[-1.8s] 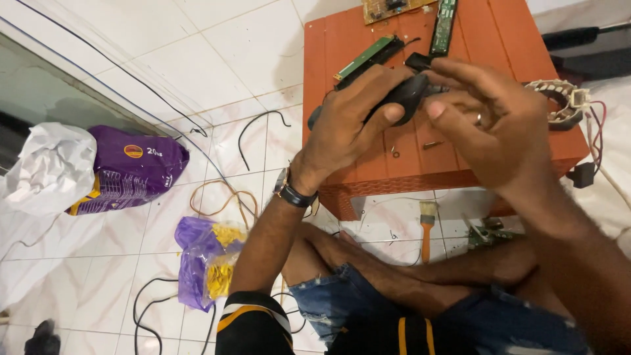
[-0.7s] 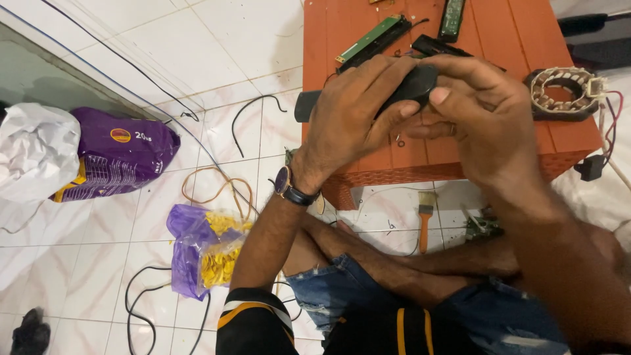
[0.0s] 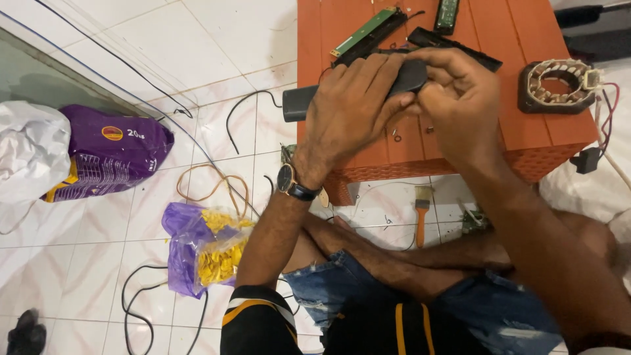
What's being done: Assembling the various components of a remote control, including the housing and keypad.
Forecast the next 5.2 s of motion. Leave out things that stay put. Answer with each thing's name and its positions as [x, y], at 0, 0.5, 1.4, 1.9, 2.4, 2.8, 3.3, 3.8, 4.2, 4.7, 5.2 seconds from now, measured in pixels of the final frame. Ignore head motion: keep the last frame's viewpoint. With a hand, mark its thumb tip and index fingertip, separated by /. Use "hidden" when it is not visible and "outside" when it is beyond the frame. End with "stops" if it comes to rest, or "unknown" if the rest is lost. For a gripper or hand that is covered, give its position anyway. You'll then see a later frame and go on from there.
black remote control: [357, 91] [366, 92] [383, 9] outside outside outside outside outside outside outside outside
left hand: [416, 95]/[398, 55] [414, 89]/[404, 62] outside outside outside outside outside outside outside outside outside
right hand: [429, 92]/[412, 60] [426, 84]/[417, 59] [441, 2]/outside outside outside outside outside outside outside outside outside

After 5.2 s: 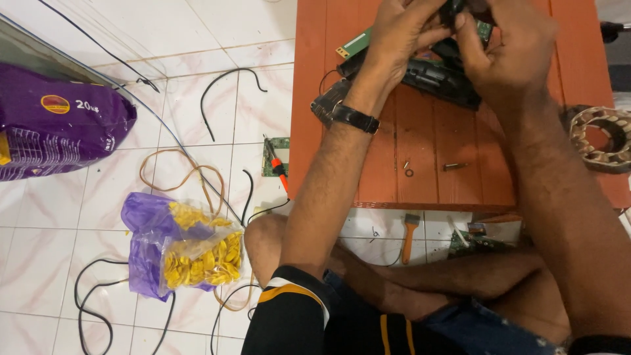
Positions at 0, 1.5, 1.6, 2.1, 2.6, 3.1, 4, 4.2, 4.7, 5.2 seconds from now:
black remote control: [452, 9] outside outside outside outside outside [463, 7] [462, 8] [461, 14] [465, 19]
left hand: outside/[447, 2] [441, 11]/outside [435, 12]/outside [427, 2]/outside outside outside outside outside/[458, 0] [456, 5]/[459, 2] [467, 9]/[456, 10]
right hand: [463, 14]/[467, 5] outside outside outside outside [488, 6]/outside [482, 10]/[472, 14] [478, 13]/outside [477, 11]/[466, 20] [476, 12]/outside

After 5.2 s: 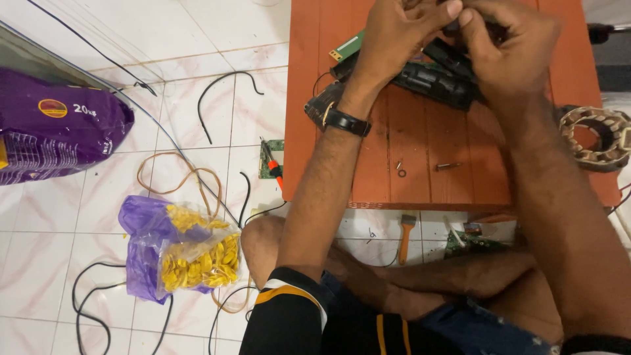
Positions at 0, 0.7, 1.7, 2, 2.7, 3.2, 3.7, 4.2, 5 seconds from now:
black remote control: [454, 20] [453, 21] [450, 19] [452, 18] [447, 19] [449, 22] [439, 27] [429, 32] [422, 32]
left hand: [455, 10]/[445, 11] [453, 16]/[440, 24] [448, 40]/outside [453, 35]/[460, 6] [434, 8]/[445, 2] [444, 10]/[445, 19] [437, 13]/[417, 21] [467, 41]/[462, 18] [474, 50]/[456, 32]
right hand: [464, 13]/[458, 1] [458, 9]/[450, 16] [467, 6]/[467, 15] [465, 9]/[471, 13] [452, 23]/[463, 19] [459, 17]/[466, 30] outside/[500, 4] outside/[498, 26] [492, 6]/[481, 11]

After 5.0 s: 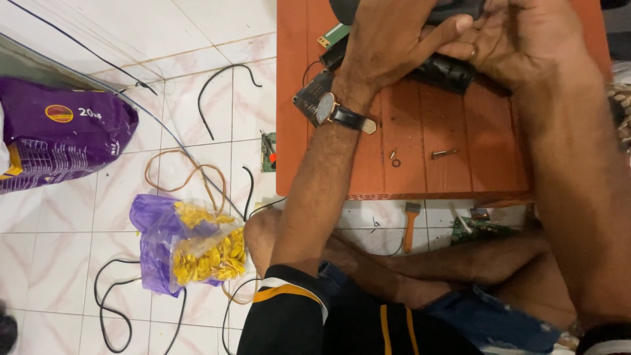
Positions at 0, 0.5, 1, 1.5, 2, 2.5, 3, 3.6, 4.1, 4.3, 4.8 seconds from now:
black remote control: [409, 8] [413, 8] [412, 8] [412, 9] [427, 13] [426, 13] [409, 13] [389, 13] hidden hidden hidden
left hand: [464, 24]/[446, 5] [453, 23]/outside [449, 10]/[434, 9] [445, 14]/[443, 5] [449, 14]/[442, 13] [445, 13]/[449, 16] [443, 17]/[440, 23] [444, 19]/[441, 21] [446, 16]/[443, 21] [444, 17]/[442, 20] [438, 16]/[447, 7]
right hand: outside outside outside outside/[449, 8] outside/[450, 15] outside/[438, 19] [443, 6]/[439, 24] outside/[450, 20] outside/[433, 15] outside/[434, 19] outside/[458, 14]

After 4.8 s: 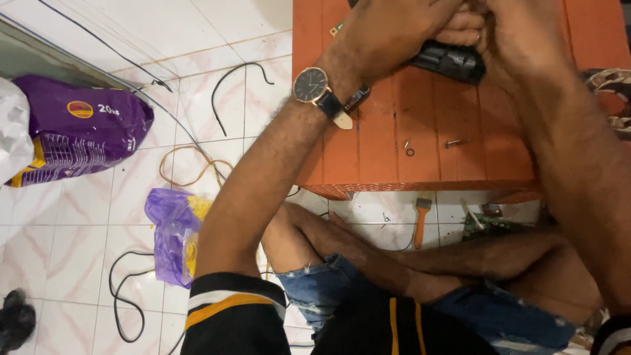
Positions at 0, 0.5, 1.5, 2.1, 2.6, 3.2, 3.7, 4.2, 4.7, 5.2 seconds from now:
black remote control: hidden [424, 3] [397, 10] [385, 13] outside outside outside [420, 0] [412, 8] [414, 7]
left hand: [448, 4]/outside [460, 5]/[428, 9] [448, 38]/[426, 1] [447, 40]/[422, 4] unknown
right hand: outside/[469, 3] outside [456, 19]/[454, 9] [456, 23]/[434, 18] [456, 4]/[448, 3] [444, 12]/outside [434, 21]/outside [439, 25]/outside [433, 29]/outside [433, 31]/outside

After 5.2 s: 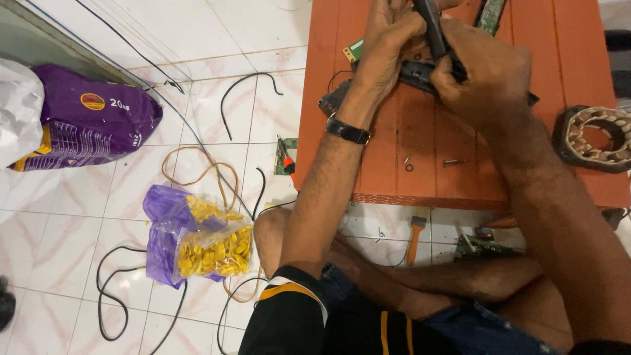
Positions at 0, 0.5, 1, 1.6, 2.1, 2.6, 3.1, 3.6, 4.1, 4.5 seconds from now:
black remote control: [434, 28] [433, 30] [431, 30] [463, 22] [476, 26] [473, 26] [470, 34] [470, 35] [456, 57] [449, 82]
left hand: [424, 23]/outside [422, 21]/outside [419, 16]/outside [443, 54]/outside [479, 52]/[473, 5] [472, 48]/outside [472, 51]/[462, 12] [472, 51]/[460, 14] [500, 77]/[488, 20] [498, 105]/[485, 59]
right hand: [451, 51]/[439, 18] [449, 50]/[439, 19] [452, 49]/[439, 18] outside outside/[520, 0] outside [526, 2]/[518, 7] outside [529, 51]/[523, 48] [512, 82]/[504, 66]

